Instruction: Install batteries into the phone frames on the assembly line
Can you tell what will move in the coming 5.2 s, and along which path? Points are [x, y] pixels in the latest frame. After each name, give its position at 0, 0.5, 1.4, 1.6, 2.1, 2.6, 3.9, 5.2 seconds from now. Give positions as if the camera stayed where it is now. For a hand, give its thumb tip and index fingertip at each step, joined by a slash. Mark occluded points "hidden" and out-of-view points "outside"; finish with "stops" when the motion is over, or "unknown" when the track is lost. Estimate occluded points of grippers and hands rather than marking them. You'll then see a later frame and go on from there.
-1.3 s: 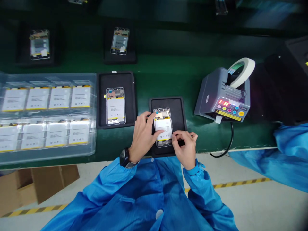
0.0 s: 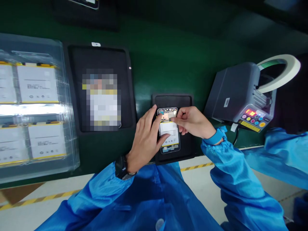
small piece of white tape: [234, 128] [234, 128] [234, 128] [234, 128] [234, 128] [234, 128] [242, 131] [175, 147]
left hand: [169, 134]/[164, 115] [168, 134]/[168, 117] [169, 120]/[164, 102] [169, 119]/[166, 104] [168, 119]/[166, 106] [168, 117]/[164, 106] [173, 118]/[170, 105] [159, 146]/[158, 133]
right hand: [165, 120]/[179, 122] [165, 120]/[179, 121] [171, 119]/[180, 122] [171, 120]/[179, 123] [172, 121]/[179, 123] [199, 129]/[201, 135] [239, 125]/[240, 135] [176, 146]/[177, 148]

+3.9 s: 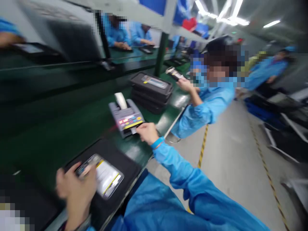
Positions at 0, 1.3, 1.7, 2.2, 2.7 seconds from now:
white battery with yellow edges: [106, 176] [96, 182] [96, 182] [96, 182] [102, 176]
open phone frame: [102, 175] [95, 179] [95, 179] [95, 179] [100, 174]
black foam tray: [103, 180] [103, 180] [103, 180] [103, 180] [101, 171]
small piece of white tape: [134, 130] [114, 182] [114, 182] [114, 180] hidden
left hand: [93, 166]/[82, 162] [92, 201]/[85, 191] [93, 201]/[84, 191] [96, 200]/[89, 189] [116, 193]/[118, 175]
right hand: [132, 129]/[138, 132] [112, 181]/[120, 181] [113, 181]/[120, 181] [114, 178]/[124, 175] [125, 190]/[122, 165]

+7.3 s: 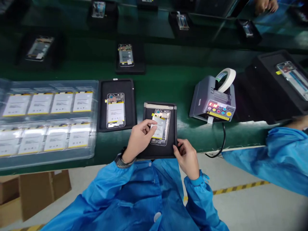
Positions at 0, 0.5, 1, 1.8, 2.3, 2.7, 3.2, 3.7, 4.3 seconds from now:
left hand: [157, 127]/[157, 126] [160, 132]/[160, 125] [161, 132]/[161, 124] [160, 131]/[162, 124] [160, 131]/[162, 123] [158, 129]/[161, 120] [161, 118]/[159, 110] [160, 119]/[158, 111] [159, 128]/[157, 122]
right hand: [176, 146]/[176, 142] [176, 146]/[178, 143] [167, 122]/[171, 126] [158, 116]/[169, 121] [158, 115]/[169, 121] [157, 116]/[169, 122] [165, 120]/[169, 122] [166, 120]/[169, 122] [164, 132]/[170, 130]

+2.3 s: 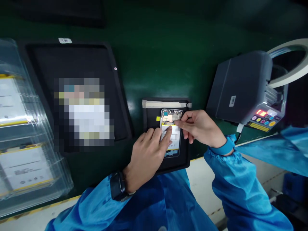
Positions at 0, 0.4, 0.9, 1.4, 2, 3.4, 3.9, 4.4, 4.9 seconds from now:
white battery with yellow edges: [172, 137] [173, 137] [172, 137] [171, 137] [170, 134] [197, 181] [172, 182] [168, 190] [173, 185]
open phone frame: [171, 133] [172, 133] [170, 132] [167, 131] [167, 129] [183, 160] [169, 167] [166, 173] [170, 172]
left hand: [169, 140]/[171, 129] [167, 138]/[170, 126] [170, 122]/[166, 110] [167, 121]/[165, 110] [170, 140]/[164, 128] unknown
right hand: [168, 123]/[183, 128] [168, 124]/[183, 128] [175, 122]/[182, 127] [175, 121]/[181, 126] [172, 138]/[179, 134] [210, 175]/[195, 155] [186, 176]/[184, 173] [182, 184]/[182, 183] [187, 180]/[183, 175]

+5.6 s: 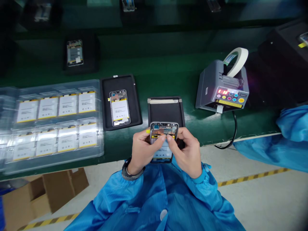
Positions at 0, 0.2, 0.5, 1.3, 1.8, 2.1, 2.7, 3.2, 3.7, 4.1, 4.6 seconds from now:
white battery with yellow edges: [163, 148] [163, 146] [163, 126] [168, 127] [168, 127] [168, 127] [168, 127] [168, 127] [168, 127] [168, 127] [170, 125]
open phone frame: [163, 142] [163, 141] [162, 123] [168, 125] [168, 125] [168, 125] [168, 125] [168, 125] [168, 125] [168, 125] [170, 122]
small piece of white tape: [219, 109] [219, 109] [219, 109] [220, 109] [219, 109] [221, 109] [175, 139] [171, 138] [171, 137] [173, 136] hidden
left hand: [165, 136]/[165, 135] [166, 133]/[164, 133] [166, 115]/[162, 114] [160, 130]/[159, 115] [160, 142]/[158, 138] [160, 142]/[159, 139] [162, 142]/[159, 139] [162, 143]/[159, 139] [162, 143]/[159, 139] [162, 143]/[161, 133] [173, 147]/[180, 135]
right hand: [169, 137]/[170, 138] [168, 133]/[168, 135] [197, 118]/[195, 120] [224, 109]/[222, 113] [223, 109]/[222, 113] [223, 109]/[224, 113] [176, 137]/[176, 142] [173, 135]/[175, 140] [174, 136]/[180, 138] [174, 132]/[186, 122] [186, 138]/[191, 126]

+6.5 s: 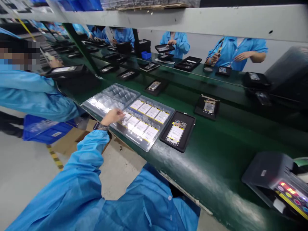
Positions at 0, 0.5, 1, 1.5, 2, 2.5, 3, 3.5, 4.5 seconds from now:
white battery with yellow edges: [162, 117] [162, 117] [162, 117] [162, 116] [169, 122] [204, 169] stops
open phone frame: hidden hidden [227, 172] [207, 165] stops
black foam tray: hidden hidden [221, 175] [200, 162] [200, 162] [198, 162] stops
left hand: [129, 114]/[122, 116] [135, 123]/[134, 118] [155, 122]/[154, 120] [162, 116]/[157, 118] [172, 123]/[167, 112] [203, 167]/[204, 157] [200, 171]/[202, 158] [203, 173]/[204, 161] [203, 174]/[204, 161]

